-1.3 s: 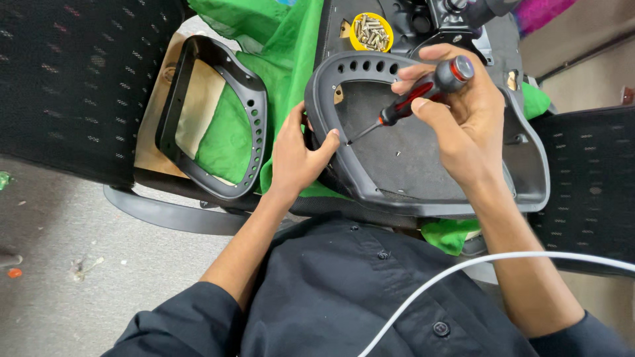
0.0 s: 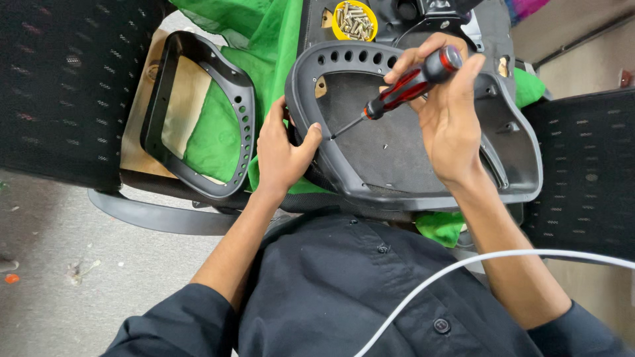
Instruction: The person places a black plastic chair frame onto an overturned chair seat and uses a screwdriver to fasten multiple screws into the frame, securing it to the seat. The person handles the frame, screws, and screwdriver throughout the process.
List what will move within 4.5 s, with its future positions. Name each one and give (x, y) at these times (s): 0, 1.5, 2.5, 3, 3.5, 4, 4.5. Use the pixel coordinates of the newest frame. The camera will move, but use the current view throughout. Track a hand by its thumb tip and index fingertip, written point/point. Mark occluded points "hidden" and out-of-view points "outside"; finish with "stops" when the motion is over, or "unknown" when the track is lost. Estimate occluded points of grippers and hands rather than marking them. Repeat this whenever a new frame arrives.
red and black screwdriver: (402, 91) (392, 83) (390, 92) (387, 101) (386, 96) (382, 101) (387, 87)
black plastic armrest frame: (375, 61) (367, 61) (367, 61) (367, 63) (367, 62) (366, 61) (337, 57)
right hand: (478, 61)/(421, 59) (389, 102)/(391, 66) (392, 114)/(382, 88) (389, 117)/(361, 104) (389, 111)/(364, 97) (388, 117)/(357, 110) (373, 117)/(345, 66)

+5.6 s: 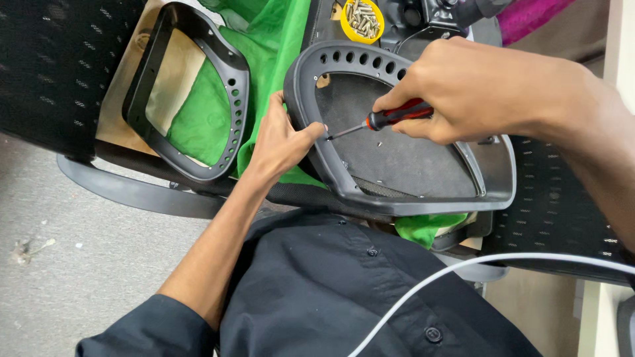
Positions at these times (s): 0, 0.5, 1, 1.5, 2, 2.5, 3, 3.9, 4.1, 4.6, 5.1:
red and black screwdriver: (395, 116) (378, 111) (392, 109) (392, 117) (375, 117) (392, 108) (392, 104) (392, 108) (396, 105) (401, 102) (393, 108)
black plastic armrest frame: (383, 67) (382, 65) (378, 65) (384, 67) (382, 65) (372, 65) (366, 64) (376, 64) (358, 60) (383, 67) (384, 67)
right hand: (398, 132)/(378, 112) (418, 113)/(359, 108) (397, 124)/(380, 85) (399, 131)/(376, 110) (418, 125)/(369, 121) (399, 114)/(383, 94) (388, 120)/(379, 87) (418, 114)/(372, 108) (398, 133)/(363, 85) (402, 117)/(403, 90) (393, 129)/(386, 103)

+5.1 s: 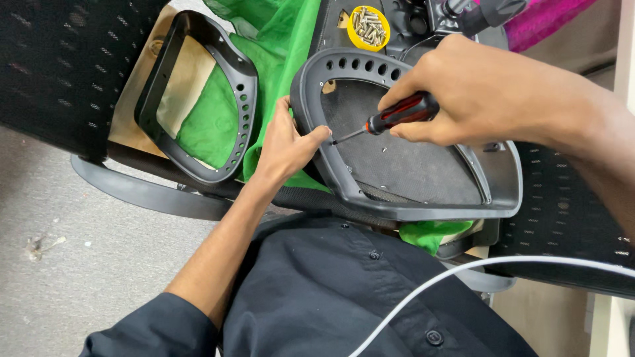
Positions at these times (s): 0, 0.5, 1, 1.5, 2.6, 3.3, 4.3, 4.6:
red and black screwdriver: (394, 114) (373, 127) (375, 131) (389, 121) (394, 110) (381, 125) (399, 109) (395, 115)
right hand: (393, 134)/(387, 109) (418, 130)/(367, 124) (413, 141)/(373, 127) (396, 122)/(405, 114) (397, 130)/(405, 86) (415, 132)/(375, 118) (395, 126)/(392, 99) (397, 132)/(375, 118)

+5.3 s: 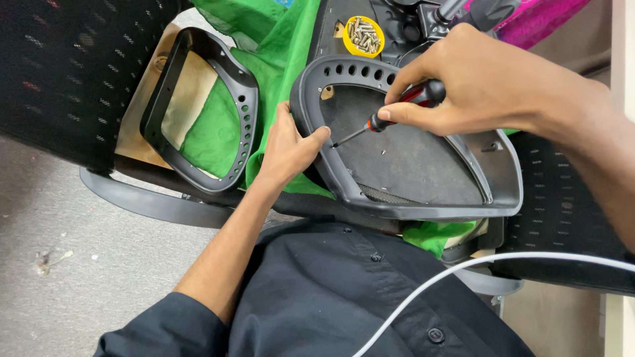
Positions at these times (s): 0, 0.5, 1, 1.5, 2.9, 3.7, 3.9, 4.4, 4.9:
red and black screwdriver: (395, 109) (384, 120) (400, 114) (401, 111) (423, 136) (447, 158) (441, 168) (448, 170) (454, 175)
black plastic armrest frame: (382, 79) (384, 81) (383, 78) (376, 78) (399, 88) (404, 92) (416, 99) stops
left hand: (324, 130)/(294, 106) (326, 130)/(295, 106) (326, 130)/(296, 106) (324, 132)/(294, 107) (326, 132)/(297, 109) (323, 126)/(313, 98) (335, 148)/(335, 143) (328, 154)/(325, 153) (316, 146)/(317, 140)
right hand: (392, 118)/(395, 99) (409, 130)/(376, 120) (393, 132)/(401, 94) (401, 127)/(395, 90) (421, 139)/(425, 108) (453, 165)/(464, 132) (447, 178)/(461, 146) (455, 177)/(468, 146) (461, 181)/(474, 154)

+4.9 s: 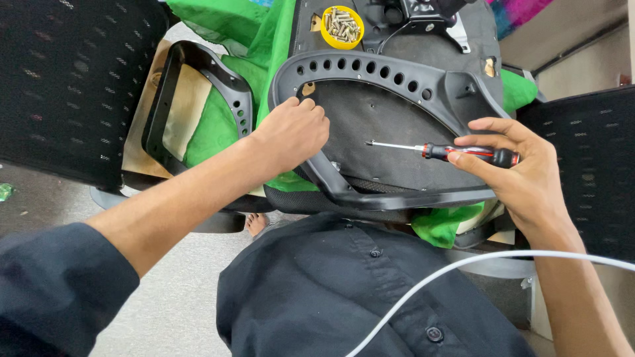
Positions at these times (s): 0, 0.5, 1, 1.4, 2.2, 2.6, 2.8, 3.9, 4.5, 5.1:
red and black screwdriver: (449, 153) (447, 154) (452, 154) (520, 143) (534, 133) (526, 121) (519, 124) (499, 154) (507, 160) (505, 178)
black plastic armrest frame: (391, 78) (391, 78) (391, 78) (391, 78) (376, 80) (362, 74) (348, 71) (331, 66) (335, 68) (344, 72)
left hand: (308, 140)/(308, 134) (307, 151)/(313, 133) (344, 138)/(335, 135) (356, 142)/(355, 137) (389, 199)/(393, 195) (345, 180)/(356, 176) (331, 180)/(342, 176) (296, 174)/(316, 165) (360, 197)/(363, 183) (368, 202)/(378, 185)
right hand: (455, 158)/(468, 128) (455, 161)/(467, 132) (462, 161)/(475, 134) (527, 147)/(562, 129) (537, 130)/(581, 115) (529, 120)/(584, 105) (526, 125)/(570, 110) (492, 154)/(529, 120) (503, 166)/(550, 130) (533, 179)/(544, 167)

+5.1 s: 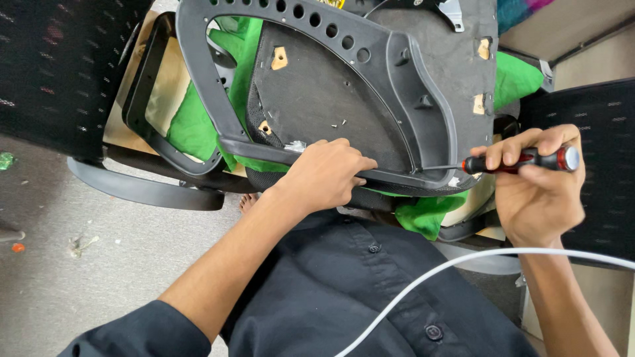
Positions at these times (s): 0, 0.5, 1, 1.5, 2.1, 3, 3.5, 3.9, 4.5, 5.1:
right hand: (530, 163)/(542, 151) (586, 156)/(533, 155) (596, 158)/(529, 162) (588, 163)/(528, 161) (599, 154)/(530, 157) (603, 161)/(530, 170) (574, 154)/(519, 169) (589, 154)/(525, 164) (591, 153)/(536, 158) (579, 159)/(528, 160)

